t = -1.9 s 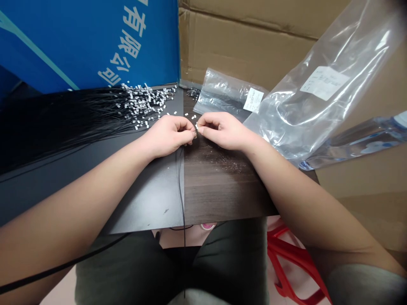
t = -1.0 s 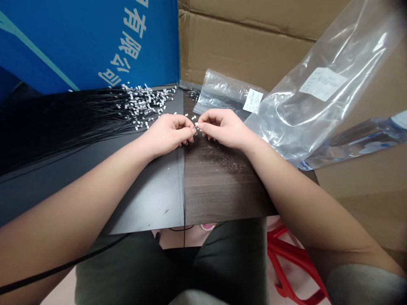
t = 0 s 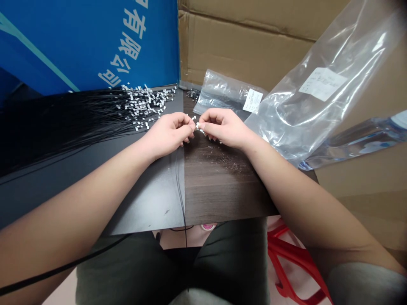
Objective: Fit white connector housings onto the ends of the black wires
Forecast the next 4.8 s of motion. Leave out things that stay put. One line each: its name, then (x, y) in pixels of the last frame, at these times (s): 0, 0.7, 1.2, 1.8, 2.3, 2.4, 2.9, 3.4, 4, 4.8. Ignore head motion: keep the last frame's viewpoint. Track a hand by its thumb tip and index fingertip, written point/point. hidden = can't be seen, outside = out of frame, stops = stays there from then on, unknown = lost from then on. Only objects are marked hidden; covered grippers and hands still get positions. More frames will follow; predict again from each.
thin black wire: (179, 186) (184, 181) (185, 181) (185, 183) (192, 185) (195, 185) (219, 186) (224, 189) (229, 185) (226, 186)
small white connector housing: (198, 125) (193, 118) (192, 117) (193, 117) (194, 119) (196, 124) (193, 122) stops
left hand: (196, 130)/(194, 131) (194, 122)/(189, 124) (195, 120)/(190, 123) (197, 120)/(191, 123) (197, 121)/(193, 124) (197, 126)/(194, 128) (195, 124)/(192, 129) (194, 124)/(192, 127) (194, 124)/(189, 130) (191, 125)/(189, 131)
right hand: (199, 128)/(202, 129) (196, 125)/(198, 128) (192, 124)/(195, 127) (192, 124)/(196, 128) (197, 132)/(198, 131) (198, 133)/(198, 133) stops

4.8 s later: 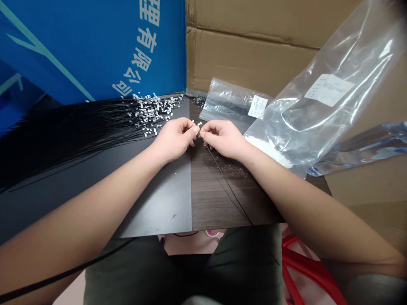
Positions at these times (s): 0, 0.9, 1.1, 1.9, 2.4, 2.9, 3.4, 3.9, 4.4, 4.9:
thin black wire: (233, 191) (242, 189) (235, 191) (226, 192) (203, 190) (194, 188) (185, 188) (177, 186) (174, 186) (173, 185)
left hand: (198, 130)/(196, 136) (199, 130)/(195, 136) (199, 130)/(196, 136) (206, 123)/(196, 132) (203, 132)/(198, 135) (200, 137)/(197, 139) (198, 133)/(196, 136) stops
right hand: (203, 137)/(203, 140) (203, 136)/(203, 138) (203, 137)/(203, 139) (201, 125)/(199, 128) (201, 124)/(203, 124) (203, 129)/(203, 132) (203, 129)/(206, 132) (202, 129)/(207, 132) (203, 130)/(206, 133) (205, 132)/(207, 136)

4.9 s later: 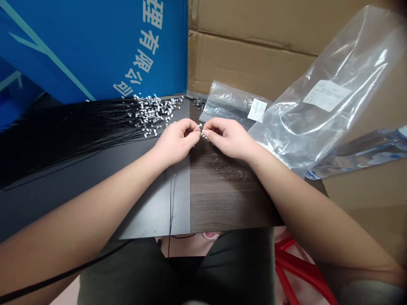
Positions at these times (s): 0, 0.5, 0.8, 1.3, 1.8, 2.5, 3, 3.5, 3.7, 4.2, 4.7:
left hand: (200, 134)/(197, 137) (198, 138)/(197, 140) (197, 139)/(197, 140) (198, 140)/(197, 141) (200, 135)/(197, 137) (208, 133)/(198, 138) (206, 132)/(198, 136) unknown
right hand: (205, 134)/(207, 138) (205, 136)/(205, 140) (204, 136)/(205, 139) (205, 138)/(205, 140) (205, 133)/(205, 135) (204, 131)/(204, 135) (206, 127)/(207, 131) (243, 94)/(241, 101) (246, 97)/(244, 103) (218, 115)/(216, 119) (199, 104)/(197, 102)

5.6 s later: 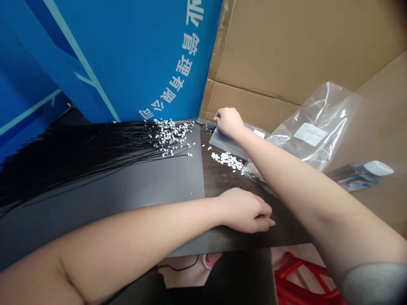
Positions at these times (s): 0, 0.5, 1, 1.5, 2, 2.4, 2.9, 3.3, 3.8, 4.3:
thin black wire: (215, 121) (222, 110) (262, 73) (242, 196) (235, 206) (234, 207) (243, 206) (247, 204) (257, 207) (259, 202)
left hand: (275, 227)/(257, 224) (275, 226)/(257, 224) (275, 218)/(261, 217) (239, 150)/(239, 163) (232, 159)/(225, 167) (231, 160)/(225, 168) (224, 145)/(220, 140) (223, 148)/(221, 150) (218, 145)/(215, 148) (205, 144)/(204, 146)
right hand: (218, 119)/(215, 122) (224, 102)/(221, 106) (267, 65)/(264, 83) (232, 127)/(235, 132) (225, 144)/(222, 147) (227, 141)/(226, 144) (225, 147)/(224, 149) (220, 153)/(220, 157) (221, 149)/(222, 153) (230, 142)/(229, 144)

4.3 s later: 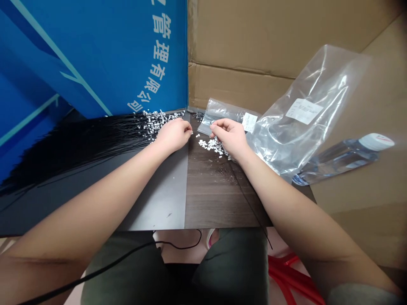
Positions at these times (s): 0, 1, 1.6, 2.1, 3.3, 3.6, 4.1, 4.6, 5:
small white connector housing: hidden (200, 135) (195, 122) (196, 127) (198, 134) (198, 135) (199, 137) stops
left hand: (190, 132)/(192, 135) (200, 133)/(199, 139) (195, 121)/(192, 122) (199, 128)/(194, 130) (200, 136)/(196, 139) (202, 136)/(198, 139) (201, 140)/(198, 143) (198, 141)/(196, 143) (198, 142)/(195, 144)
right hand: (210, 127)/(211, 130) (212, 126)/(212, 129) (211, 125)/(211, 128) (200, 129)/(200, 133) (199, 135)/(200, 139) (199, 135)/(201, 138) (199, 136)/(201, 139) (199, 139)/(200, 142) (200, 141)/(201, 143)

